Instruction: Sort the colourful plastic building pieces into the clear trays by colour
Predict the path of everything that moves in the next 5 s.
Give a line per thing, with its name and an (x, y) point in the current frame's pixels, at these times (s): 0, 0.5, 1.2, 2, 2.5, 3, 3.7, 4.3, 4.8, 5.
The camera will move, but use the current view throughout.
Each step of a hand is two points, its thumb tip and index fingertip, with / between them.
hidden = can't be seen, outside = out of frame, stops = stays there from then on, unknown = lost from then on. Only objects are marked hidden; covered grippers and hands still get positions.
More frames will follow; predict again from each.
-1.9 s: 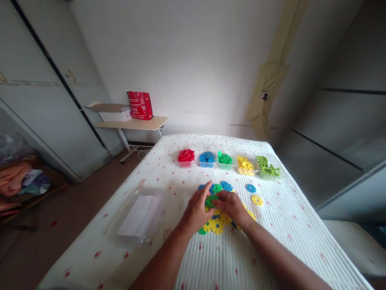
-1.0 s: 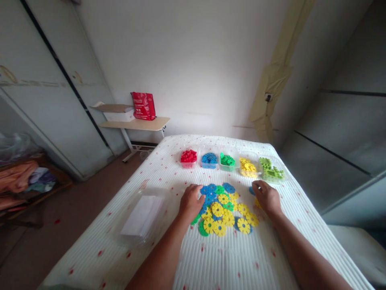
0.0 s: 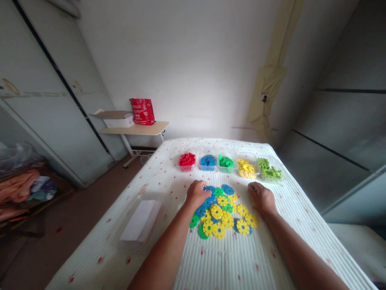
blue flower-shaped disc: (206, 190) (211, 191) (211, 191) (209, 163) hidden hidden hidden hidden hidden hidden
green flower-shaped disc: (218, 192) (218, 192) (218, 192) (218, 192) (218, 192) (219, 189) (217, 190) (225, 179) (227, 187) (213, 198)
left hand: (209, 192)/(206, 185) (210, 196)/(210, 189) (210, 197)/(209, 191) (208, 168)/(208, 161) (190, 189)/(192, 189) stops
right hand: (251, 187)/(248, 189) (251, 187)/(248, 189) (251, 187)/(249, 189) (251, 186)/(248, 190) (223, 191)/(222, 185) (219, 190)/(220, 186) (217, 193)/(219, 187) (222, 180)/(221, 178) (225, 192)/(224, 187) (214, 205)/(208, 196)

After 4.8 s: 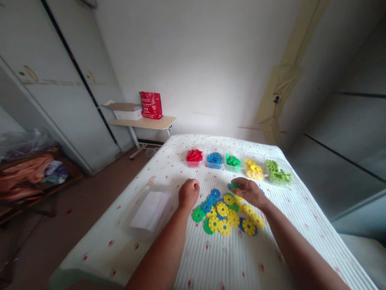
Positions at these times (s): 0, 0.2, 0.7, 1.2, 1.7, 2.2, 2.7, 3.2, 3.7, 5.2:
green flower-shaped disc: (235, 186) (220, 196) (239, 165) hidden hidden hidden hidden hidden hidden hidden
yellow flower-shaped disc: (265, 205) (265, 205) (265, 205) (265, 205) (265, 205) (265, 205) (266, 205) (263, 218) (264, 207) (253, 219)
yellow flower-shaped disc: (257, 221) (257, 221) (257, 221) (257, 221) (257, 221) (257, 221) (257, 221) (264, 221) (265, 209) hidden
right hand: (233, 190)/(231, 186) (221, 202)/(215, 193) (235, 169)/(235, 164) (223, 198)/(218, 188) (217, 209)/(213, 193) (269, 203)/(268, 199) (265, 208)/(265, 206) (267, 227)/(258, 216) (265, 210)/(260, 203) (260, 226)/(248, 215)

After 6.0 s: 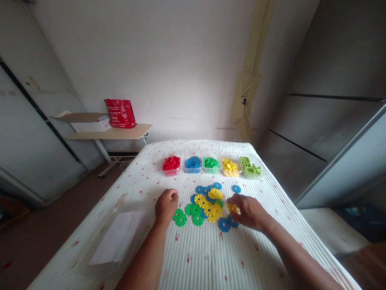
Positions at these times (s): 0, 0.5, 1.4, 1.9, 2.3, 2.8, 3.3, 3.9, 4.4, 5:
yellow flower-shaped disc: (233, 209) (230, 164) hidden hidden hidden hidden hidden hidden hidden hidden
yellow flower-shaped disc: (233, 209) (230, 165) hidden hidden hidden hidden hidden hidden hidden hidden
blue flower-shaped disc: (200, 189) (200, 189) (200, 189) (200, 189) (202, 189) (213, 182) (206, 174) (198, 165) hidden hidden
blue flower-shaped disc: (217, 186) (217, 186) (217, 186) (217, 186) (217, 186) (217, 186) (220, 184) (198, 165) hidden hidden
left hand: (174, 195)/(177, 194) (174, 195)/(178, 193) (174, 195)/(178, 194) (189, 193)/(189, 188) (202, 193)/(201, 189) (217, 185)/(213, 180) (219, 185)/(219, 182) (198, 169)/(200, 165) (176, 198)/(180, 197) (176, 198)/(180, 197)
right hand: (235, 212)/(228, 207) (230, 166)/(228, 160) (234, 192)/(233, 187) (234, 192)/(233, 186) (234, 192)/(233, 186) (237, 194)/(234, 185) (237, 194)/(233, 185) (237, 195)/(233, 186) (214, 187)/(217, 184) (216, 183)/(215, 187)

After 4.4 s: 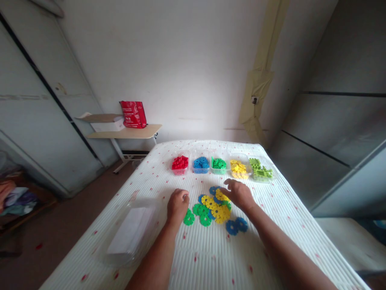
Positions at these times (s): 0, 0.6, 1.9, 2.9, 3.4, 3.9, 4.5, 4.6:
yellow flower-shaped disc: (221, 194) (222, 194) (233, 182) (225, 211) (231, 205) (230, 204) stops
yellow flower-shaped disc: (216, 210) (216, 210) (216, 210) (216, 210) (216, 210) (216, 211) (228, 201) (227, 203)
right hand: (222, 188)/(225, 185) (224, 184)/(223, 188) (233, 186)/(232, 181) (228, 223)/(222, 211) (234, 212)/(229, 204) (218, 216)/(216, 208) (228, 207)/(227, 199) (229, 209)/(227, 200)

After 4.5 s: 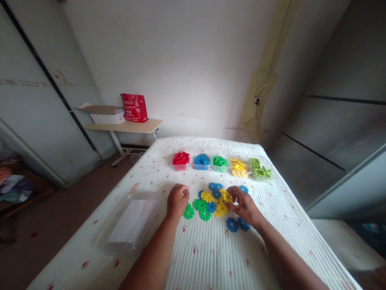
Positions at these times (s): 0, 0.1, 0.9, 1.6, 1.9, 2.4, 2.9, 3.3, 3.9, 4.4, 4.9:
yellow flower-shaped disc: (229, 197) (228, 199) (227, 202) (225, 199) (243, 163) hidden hidden hidden hidden hidden hidden
yellow flower-shaped disc: (228, 197) (227, 199) (227, 202) (225, 199) (243, 163) hidden hidden hidden hidden hidden hidden
green flower-shaped disc: (188, 212) (188, 212) (188, 212) (188, 212) (188, 212) (188, 212) (189, 211) (189, 210) (187, 209) (186, 208) (189, 203)
left hand: (185, 191)/(189, 192) (185, 192)/(189, 192) (185, 191)/(189, 191) (185, 192)/(189, 192) (185, 192)/(189, 192) (186, 195)/(189, 194) (186, 222)/(189, 206) (184, 215)/(186, 209) (181, 218)/(185, 209) (179, 217)/(183, 210) (185, 209)/(190, 204)
right hand: (228, 203)/(227, 196) (229, 205)/(228, 197) (229, 208)/(225, 197) (228, 205)/(223, 195) (242, 167)/(241, 159) (249, 188)/(248, 190) stops

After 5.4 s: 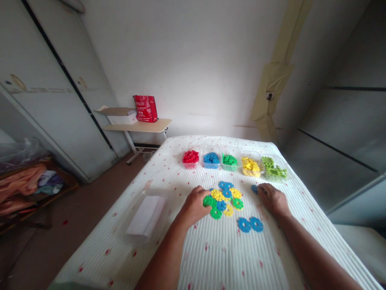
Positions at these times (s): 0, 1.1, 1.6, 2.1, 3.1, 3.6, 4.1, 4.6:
blue flower-shaped disc: (255, 189) (255, 189) (255, 189) (255, 189) (255, 189) (255, 189) (258, 194) (257, 223)
green flower-shaped disc: (207, 201) (210, 204) (208, 203) (210, 207) (228, 158) hidden hidden hidden
green flower-shaped disc: (208, 201) (210, 204) (208, 203) (210, 207) (228, 158) hidden hidden hidden
left hand: (207, 207)/(212, 198) (207, 209)/(212, 203) (208, 210)/(213, 202) (207, 212)/(215, 209) (227, 159)/(231, 150) (196, 187)/(202, 184) stops
right hand: (260, 190)/(258, 190) (260, 190)/(258, 190) (260, 190)/(257, 190) (260, 190)/(257, 190) (260, 189)/(257, 191) (260, 188)/(259, 187) (254, 194)/(251, 192) (260, 229)/(256, 224)

